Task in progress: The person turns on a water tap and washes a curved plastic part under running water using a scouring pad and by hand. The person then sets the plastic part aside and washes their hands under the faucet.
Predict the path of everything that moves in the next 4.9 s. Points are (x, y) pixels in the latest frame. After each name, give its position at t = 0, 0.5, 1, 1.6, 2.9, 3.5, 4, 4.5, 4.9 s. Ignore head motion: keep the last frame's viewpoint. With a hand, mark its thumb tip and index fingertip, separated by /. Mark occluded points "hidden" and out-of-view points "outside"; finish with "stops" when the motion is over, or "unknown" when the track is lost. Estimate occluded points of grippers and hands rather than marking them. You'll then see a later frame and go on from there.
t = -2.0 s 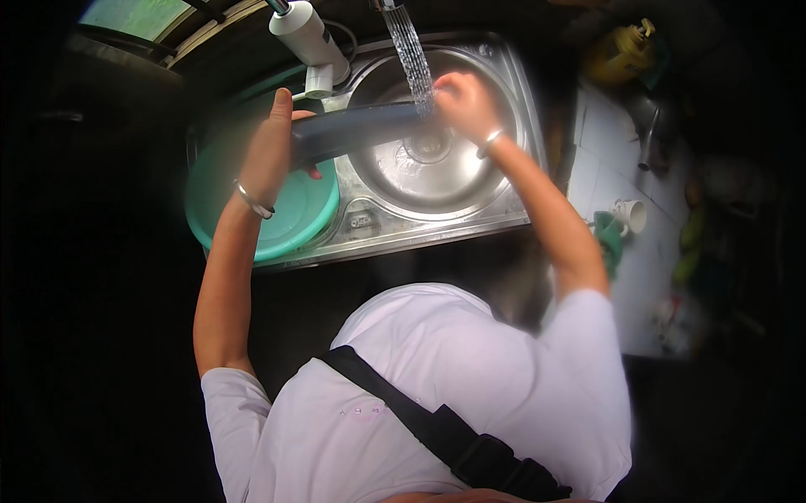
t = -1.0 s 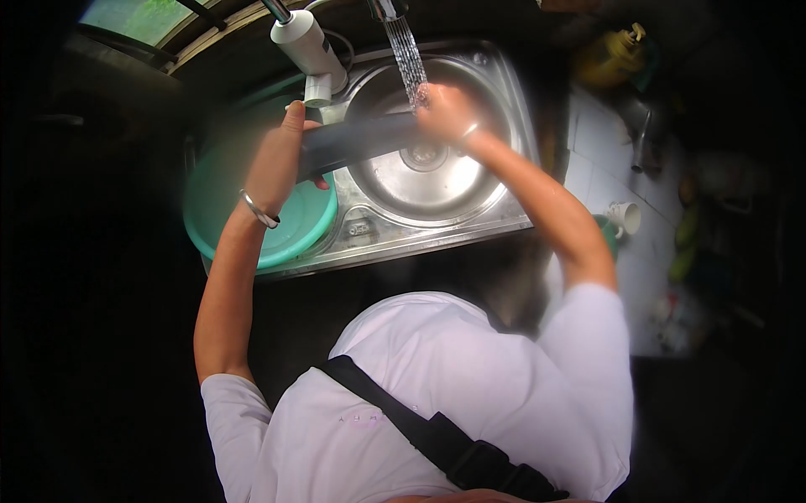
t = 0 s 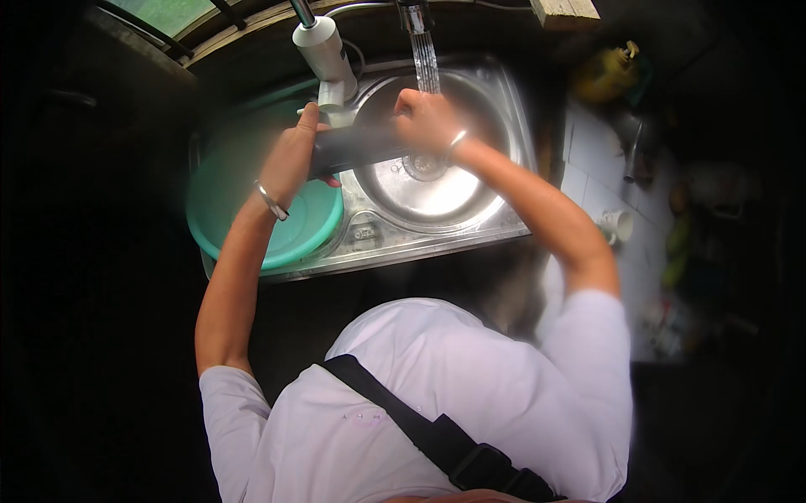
long curved dark blue plastic part: (375, 143) (373, 143) (373, 140) (376, 152) (385, 140) (391, 142) (390, 147) (385, 155) (387, 165)
steel wool scouring pad: hidden hidden (407, 108) hidden (374, 102) (374, 106) (427, 106) (364, 100) (364, 110)
left hand: (312, 100)/(343, 139) (311, 94)/(348, 138) (307, 95)/(343, 137) (291, 93)/(317, 108) (305, 64)/(336, 77) (305, 71)/(333, 80) (300, 82)/(327, 97) (303, 93)/(327, 105) (308, 107)/(331, 114)
right hand: (399, 116)/(398, 114) (392, 117)/(390, 114) (412, 102)/(401, 92) (385, 140)/(384, 140) (346, 88)/(343, 91) (342, 81)/(349, 87) (428, 85)/(418, 92) (337, 103)/(336, 95) (341, 95)/(351, 89)

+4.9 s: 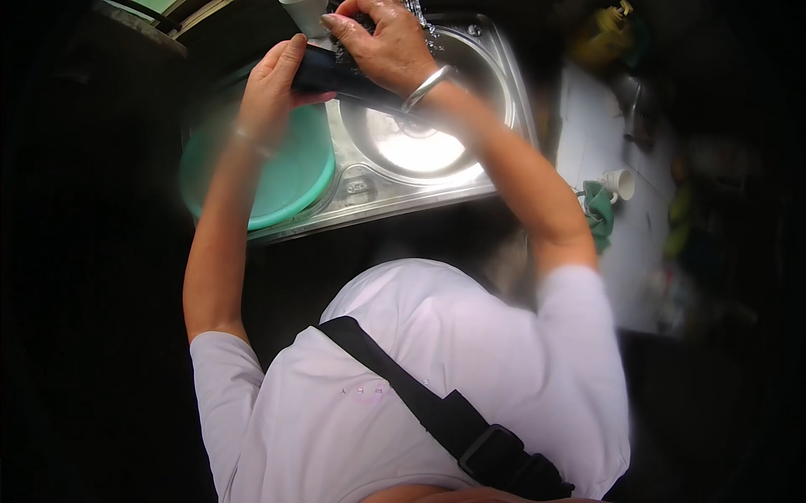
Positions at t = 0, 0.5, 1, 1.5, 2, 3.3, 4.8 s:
long curved dark blue plastic part: (382, 98) (376, 86) (384, 88) (386, 92) (384, 91) (385, 87) (323, 124)
steel wool scouring pad: (356, 38) hidden hidden hidden (421, 83) hidden hidden
left hand: (296, 38)/(320, 49) (286, 50)/(306, 66) (275, 59)/(298, 74) (272, 62)/(296, 77) (275, 51)/(298, 68) (284, 55)/(311, 72) (209, 136)/(221, 141)
right hand: (331, 21)/(342, 18) (427, 77)/(432, 76) (458, 82)/(459, 83) (429, 89)/(421, 89) (395, 87)/(389, 91) (408, 73)/(408, 78) (399, 112)/(400, 87)

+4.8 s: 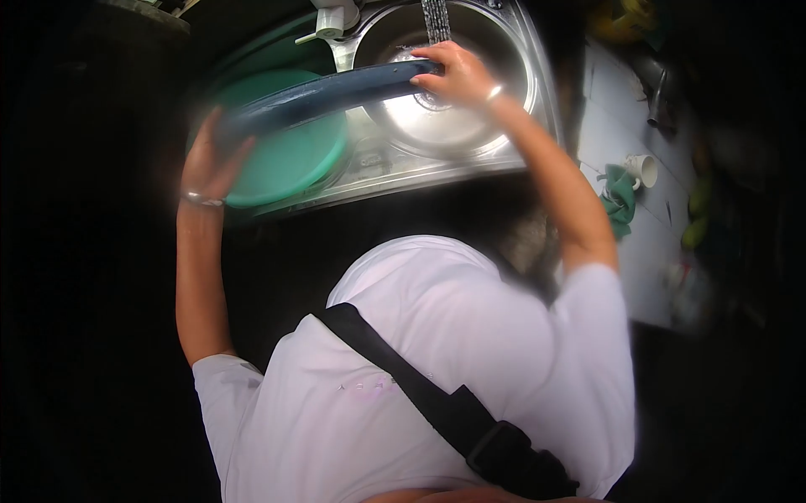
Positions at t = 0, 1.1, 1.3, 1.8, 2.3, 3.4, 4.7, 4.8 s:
long curved dark blue plastic part: (334, 92) (354, 82) (354, 84) (369, 96) (383, 94) (375, 107) stops
steel wool scouring pad: hidden (422, 94) (423, 95) (426, 92) (428, 83) (392, 107) (408, 107) (416, 99)
left hand: (215, 108)/(228, 112) (287, 103)/(296, 115) (288, 106)/(295, 117) (302, 125)/(310, 134) (311, 138)/(322, 143) (322, 138)/(326, 142) (331, 134)/(339, 138) (331, 135)/(343, 138)
right hand: (416, 80)/(416, 55) (433, 60)/(438, 63) (432, 61)/(437, 60) (437, 59)/(430, 62) (434, 65)/(428, 72) (403, 94)/(407, 96) (415, 88)/(433, 86) (424, 82)/(439, 85)

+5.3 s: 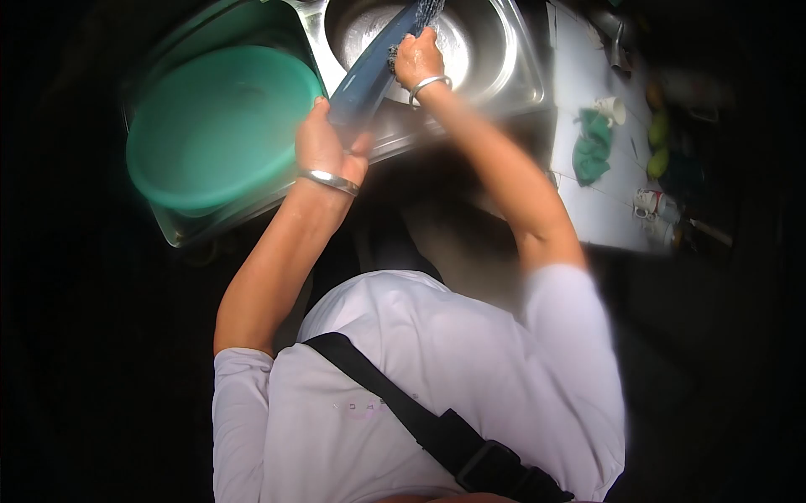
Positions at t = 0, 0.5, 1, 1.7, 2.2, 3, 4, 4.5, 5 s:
long curved dark blue plastic part: (373, 70) (370, 75) (376, 67) (372, 61) (381, 60) (330, 64) (366, 58) (541, 51) (582, 42)
steel wool scouring pad: (398, 58) (404, 45) (430, 41) (433, 36) (430, 27) hidden (443, 83) stops
left hand: (320, 99)/(333, 101) (314, 99)/(329, 99) (316, 97)/(332, 101) (316, 90)/(342, 98) (329, 72)/(349, 103) (189, 108)/(217, 124) (177, 171)/(186, 182) (285, 43)/(300, 54) outside
right hand: (407, 36)/(423, 38) (394, 33)/(409, 31) (430, 24)/(444, 32) (424, 28)/(431, 23) (422, 18)/(426, 14) (436, 16)/(427, 18) (507, 9)/(497, 5) (656, 80)/(649, 67) (679, 120)/(672, 109)

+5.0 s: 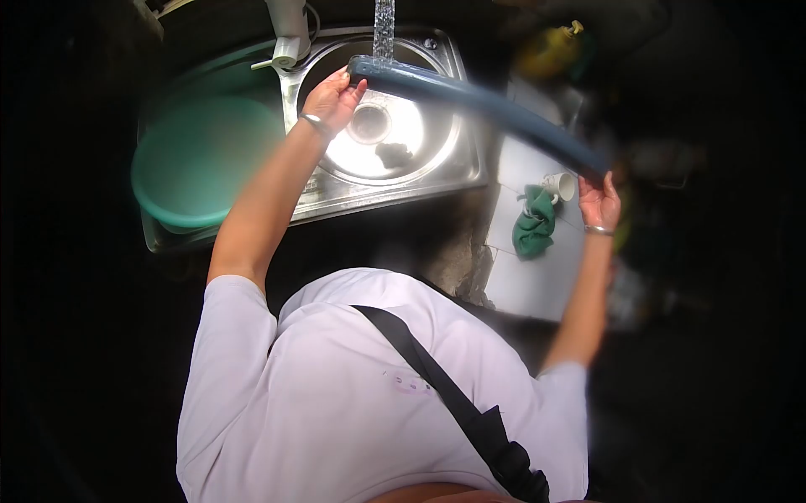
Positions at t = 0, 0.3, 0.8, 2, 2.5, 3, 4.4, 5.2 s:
long curved dark blue plastic part: (489, 106) (478, 114) (474, 116) (307, 145) (298, 145) (301, 141) (298, 129) (312, 125)
steel wool scouring pad: (393, 155) (393, 155) (393, 155) (393, 155) (388, 150) (302, 164) hidden hidden
left hand: (346, 72)/(358, 63) (361, 61)/(370, 64) (362, 71)/(377, 74) (258, 140)/(299, 148) (243, 145)/(280, 147) (247, 138)/(288, 145) (256, 126)/(277, 129) (263, 143)/(275, 139)
right hand: (611, 175)/(603, 165) (593, 193)/(586, 185) (591, 182)/(584, 170) (381, 150)/(385, 136) (383, 148)/(385, 144) (300, 157)/(295, 153) (307, 136)/(304, 132) (314, 135)/(312, 132)

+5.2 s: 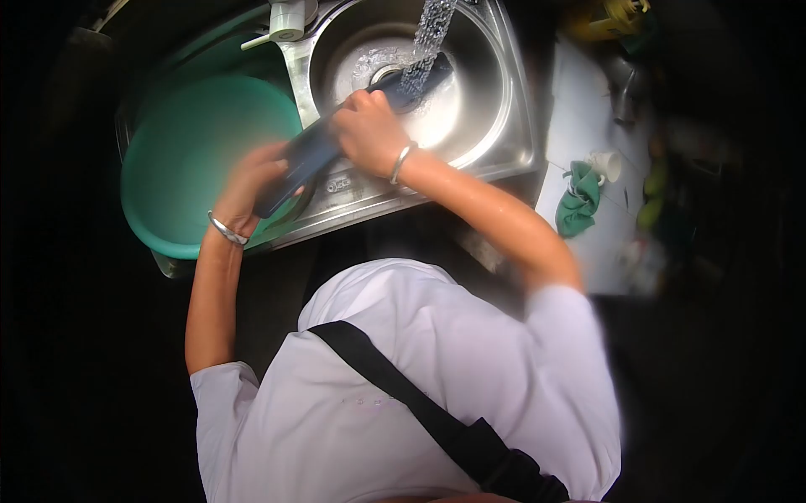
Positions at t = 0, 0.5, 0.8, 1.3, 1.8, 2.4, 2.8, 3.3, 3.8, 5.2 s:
long curved dark blue plastic part: (345, 126) (356, 109) (359, 108) (331, 121) (320, 142) (369, 120) (446, 82) (532, 82) (534, 100) (366, 128)
left hand: (283, 163)/(295, 147) (283, 173)/(292, 165) (281, 171)/(289, 164) (237, 211)/(243, 189) (217, 243)/(222, 217) (235, 194)/(242, 194) (269, 116)/(276, 118) (344, 74)/(347, 77) (392, 59)/(402, 59) (343, 150)/(353, 147)
right hand: (346, 132)/(341, 128) (424, 71)/(419, 65) (391, 86)/(389, 81) (444, 74)/(447, 68) (426, 68)/(421, 69) (492, 69)/(478, 72) (581, 70)/(569, 70) (668, 114)/(652, 112) (654, 157)/(639, 148) (593, 199)/(591, 196)

